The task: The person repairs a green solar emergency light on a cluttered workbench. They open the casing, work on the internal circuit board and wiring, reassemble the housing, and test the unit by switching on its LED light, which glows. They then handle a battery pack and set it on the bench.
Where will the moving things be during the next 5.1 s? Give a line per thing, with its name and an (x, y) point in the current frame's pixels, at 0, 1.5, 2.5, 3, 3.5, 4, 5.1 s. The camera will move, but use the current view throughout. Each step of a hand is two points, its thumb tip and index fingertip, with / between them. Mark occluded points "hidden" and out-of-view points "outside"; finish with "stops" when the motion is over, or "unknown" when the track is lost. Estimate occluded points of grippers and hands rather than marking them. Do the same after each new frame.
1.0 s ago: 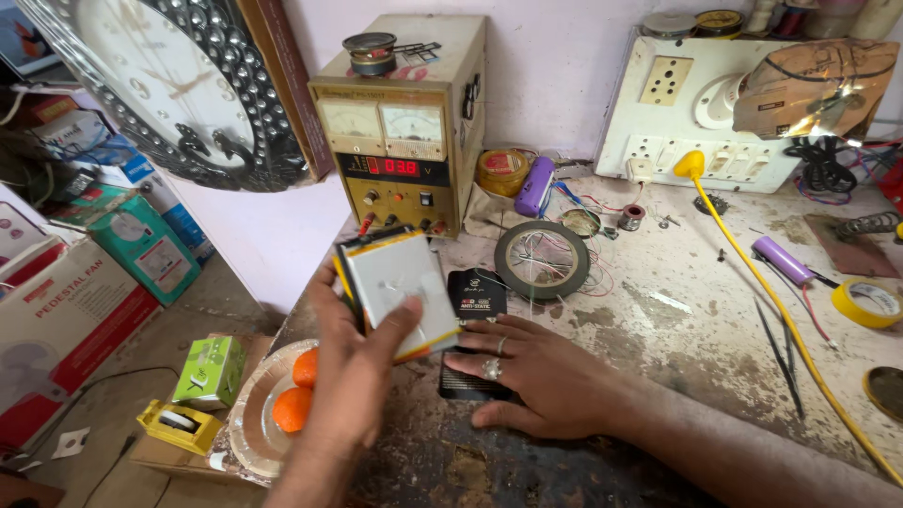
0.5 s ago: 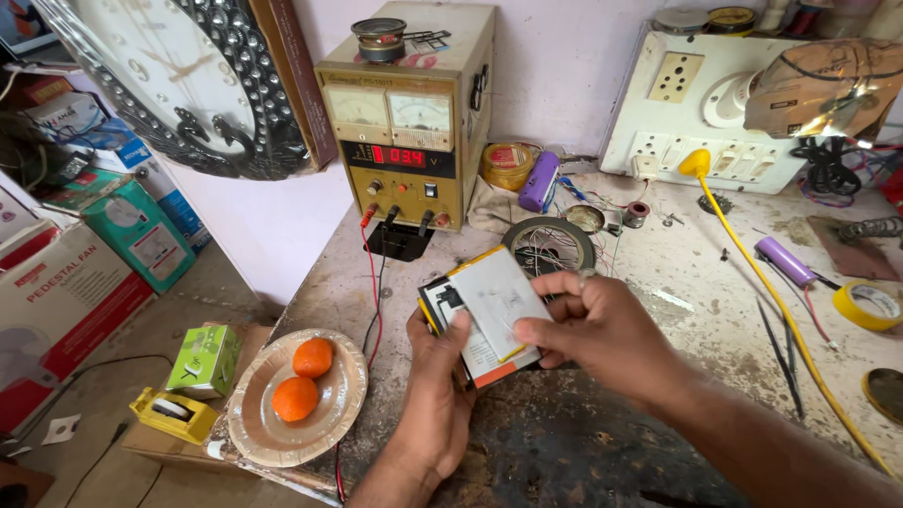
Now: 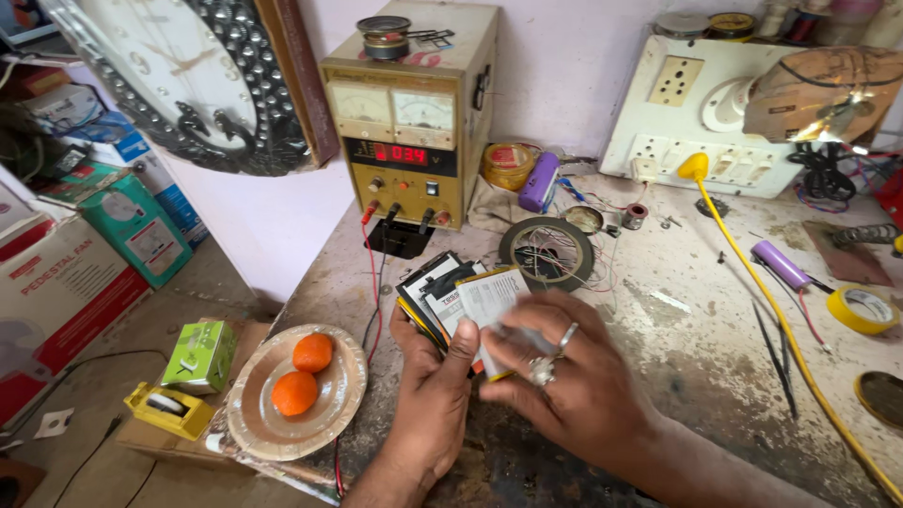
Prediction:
stack of flat phone batteries: (463, 310) (441, 277) (480, 273) stops
large thin dark tape roll: (546, 254) (546, 254) (631, 198) outside (422, 3) (431, 13) (431, 13)
bunch of thin white and pink wires: (556, 260) (566, 273) (564, 267) (564, 267) (564, 267) (561, 275) (582, 136)
left hand: (464, 325)/(428, 289) (445, 272)/(407, 251) (472, 297)/(399, 229) (504, 303)/(421, 219) (492, 300)/(444, 236) (509, 316)/(441, 233) (516, 305)/(449, 239)
right hand: (494, 385)/(498, 337) (643, 246)/(636, 236) (633, 249)/(632, 227) (520, 35)/(527, 3) (441, 17)/(436, 3) (550, 278)/(537, 243) (619, 127)/(618, 114)

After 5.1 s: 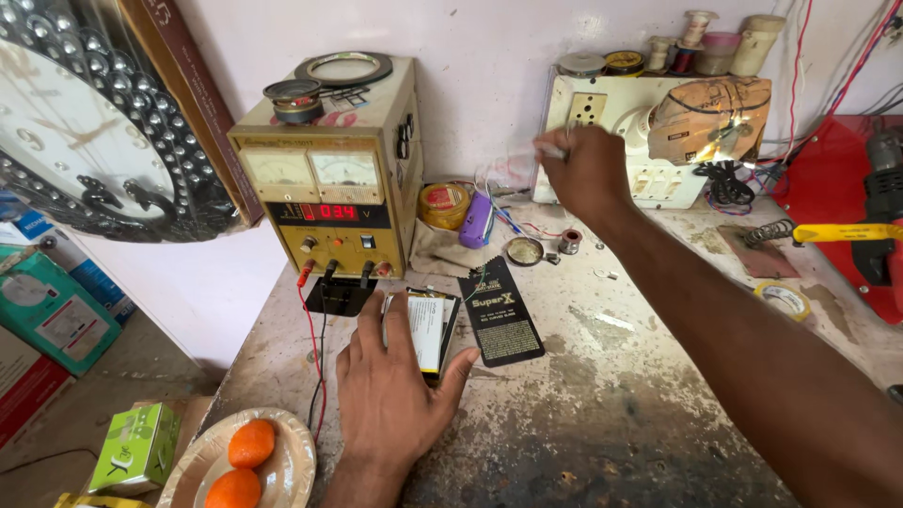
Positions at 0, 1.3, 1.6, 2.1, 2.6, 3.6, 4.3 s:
purple cylindrical battery cell with leads: (706, 272) (706, 272) (700, 265) (551, 248) (431, 246) (464, 255) (464, 255)
black metal tweezers: (725, 367) (725, 367) (725, 367) (725, 367) (725, 367) (725, 367) (688, 340)
left hand: (469, 351)/(392, 292) (471, 354)/(386, 285) (455, 353)/(384, 293) (457, 363)/(386, 289) (453, 361)/(388, 290) (474, 367)/(412, 305) (599, 382)/(532, 304)
right hand: (543, 160)/(541, 148) (656, 236)/(653, 225) (713, 280)/(717, 261) (551, 264)/(554, 254) (437, 235)/(436, 233) outside (705, 377)/(705, 373)

